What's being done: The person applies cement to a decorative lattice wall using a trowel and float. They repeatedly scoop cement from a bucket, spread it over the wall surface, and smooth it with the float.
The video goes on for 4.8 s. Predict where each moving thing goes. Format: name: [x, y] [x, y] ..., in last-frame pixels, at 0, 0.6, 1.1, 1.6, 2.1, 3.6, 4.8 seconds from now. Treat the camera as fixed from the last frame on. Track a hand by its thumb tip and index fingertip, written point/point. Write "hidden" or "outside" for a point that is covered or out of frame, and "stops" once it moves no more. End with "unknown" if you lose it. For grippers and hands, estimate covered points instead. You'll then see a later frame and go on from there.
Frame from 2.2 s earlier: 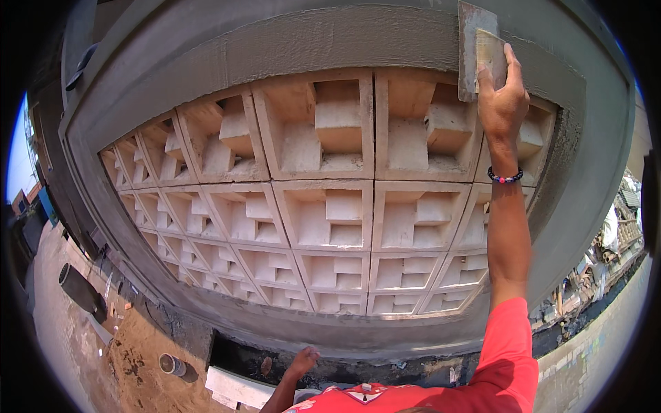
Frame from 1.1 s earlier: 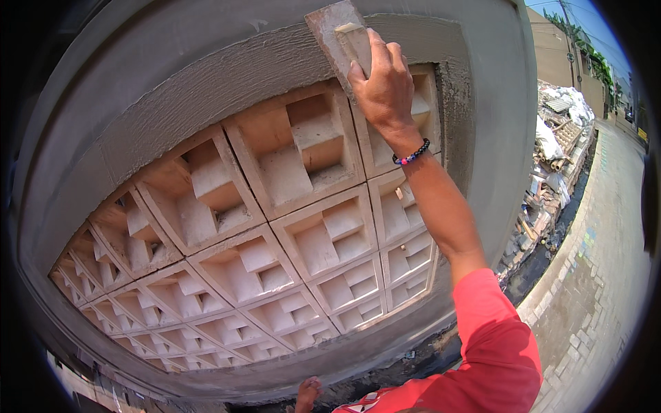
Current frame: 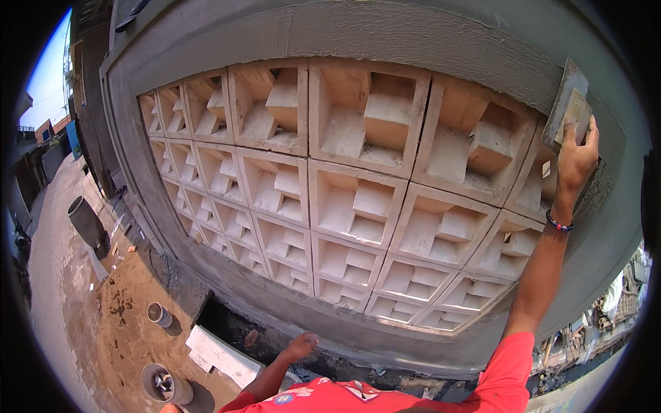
rectangular plastering float: [568, 105] [258, 43] outside outside outside [608, 99] [621, 168]
left hand: [315, 342]/[316, 340] [278, 354]/[279, 351] [268, 355]/[269, 352] [278, 346]/[280, 345] [281, 343]/[283, 343] [298, 343]/[299, 344] [309, 335]/[310, 333]
right hand: [570, 117]/[589, 114] [261, 65]/[270, 46] outside outside outside [614, 99]/[604, 76] [623, 174]/[630, 170]

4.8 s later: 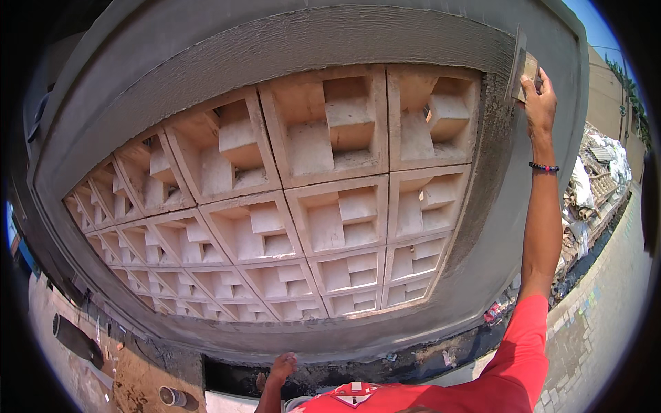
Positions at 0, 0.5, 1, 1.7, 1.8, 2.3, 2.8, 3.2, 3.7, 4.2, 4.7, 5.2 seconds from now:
rectangular plastering float: [521, 70] [410, 40] [167, 89] [86, 187] [88, 221] [216, 339] [269, 351] [267, 372] [260, 372] [275, 384] outside outside
left hand: [293, 358]/[294, 356] [288, 371]/[290, 371] [272, 382]/[272, 380] [267, 406]/[267, 405] [270, 406]/[270, 406] [257, 387]/[256, 381] [268, 365]/[270, 351] [265, 381]/[267, 370] [257, 384]/[260, 369] [269, 396]/[272, 384] outside outside
right hand: [524, 75]/[533, 67] [419, 47]/[443, 36] [167, 102]/[179, 70] [92, 191]/[87, 173] [91, 219]/[83, 201] [220, 330]/[213, 332] [281, 348]/[278, 356] [281, 366]/[278, 380] [288, 371]/[284, 387] [301, 382]/[296, 395] [309, 400]/[304, 403] outside

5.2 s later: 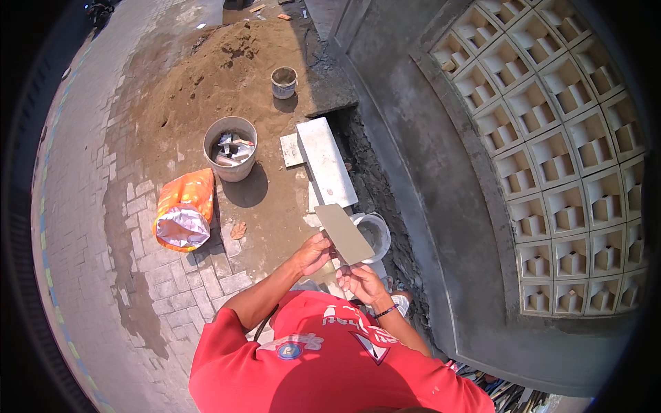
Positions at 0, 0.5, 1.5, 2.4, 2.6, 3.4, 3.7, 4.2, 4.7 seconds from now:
rectangular plastering float: [344, 233] [291, 216] [398, 55] outside outside outside outside outside [400, 22]
left hand: [332, 239]/[341, 232] [279, 221]/[291, 209] [245, 145]/[243, 146] [301, 62]/[301, 63] [304, 64]/[303, 66] [309, 63]/[309, 65] [306, 63]/[304, 65] [292, 65]/[291, 67] [361, 31]/[367, 37]
right hand: [355, 267]/[343, 262] [313, 228]/[294, 230] [398, 65]/[401, 60] outside outside outside unknown

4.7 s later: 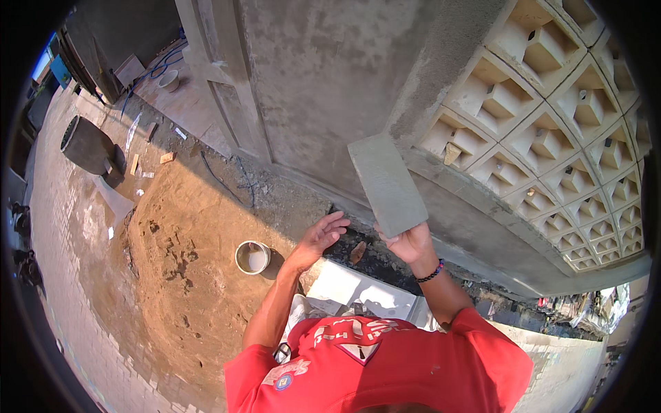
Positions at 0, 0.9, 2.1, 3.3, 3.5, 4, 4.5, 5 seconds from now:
rectangular plastering float: [387, 186] [333, 317] [396, 378] [394, 373] [395, 373] [400, 368] [401, 365] [408, 361]
left hand: [338, 236]/[340, 217] [324, 322]/[330, 317] [389, 382]/[394, 378] [389, 376]/[391, 372] [388, 376]/[394, 372] [395, 371]/[399, 367] [395, 367]/[397, 363] [405, 364]/[404, 358]
right hand: [408, 200]/[388, 198] [416, 351]/[415, 348] [442, 335]/[440, 333] [446, 328]/[447, 326] [445, 326]/[446, 325] [447, 324]/[447, 322] [445, 322]/[444, 318] [452, 331]/[449, 328]

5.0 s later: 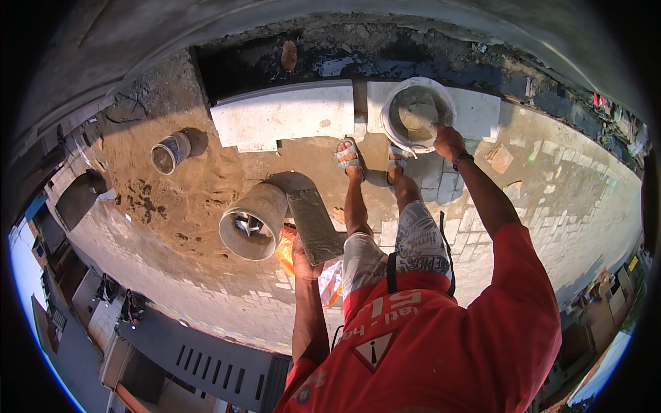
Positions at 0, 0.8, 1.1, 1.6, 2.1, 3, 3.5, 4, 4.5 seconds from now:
rectangular plastering float: [314, 226] [320, 228] [321, 230] [327, 230] [333, 227] [434, 187] [480, 269] [446, 258] [399, 257]
wooden-handled cement trowel: [430, 120] [419, 120] [416, 120] [415, 120] [411, 123] [498, 187] [512, 192] [591, 257] [509, 240]
left hand: [302, 236]/[310, 220] [306, 236]/[317, 223] [307, 240]/[316, 226] [313, 240]/[322, 226] [320, 236]/[328, 219] [403, 194]/[435, 182] [440, 283]/[484, 262] [427, 272]/[457, 255] [366, 264]/[402, 254]
right hand: [438, 136]/[434, 129] [424, 134]/[423, 120] [426, 133]/[423, 122] [423, 131]/[420, 125] [422, 137]/[416, 121] [478, 224]/[503, 198] [492, 204]/[505, 187] [563, 308]/[553, 268] [542, 252]/[526, 247]

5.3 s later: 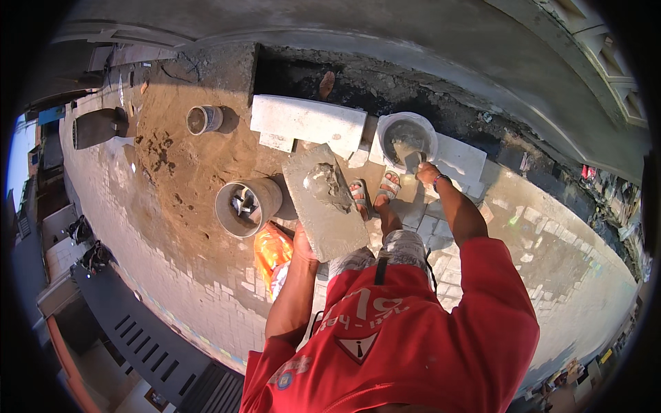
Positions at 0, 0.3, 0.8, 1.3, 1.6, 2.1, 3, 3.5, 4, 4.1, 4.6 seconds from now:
rectangular plastering float: [324, 202] [344, 200] [406, 227] [515, 271] [542, 277] [593, 247] hidden hidden hidden hidden hidden
left hand: [298, 215]/[317, 206] [317, 211]/[335, 200] [388, 239]/[403, 219] [508, 270]/[518, 255] [536, 275]/[540, 256] [526, 209]/[528, 197] unknown
right hand: [417, 175]/[418, 169] [426, 162]/[426, 158] [428, 243]/[415, 231] [519, 290]/[515, 277] [543, 294]/[542, 280] [588, 262]/[593, 248] unknown

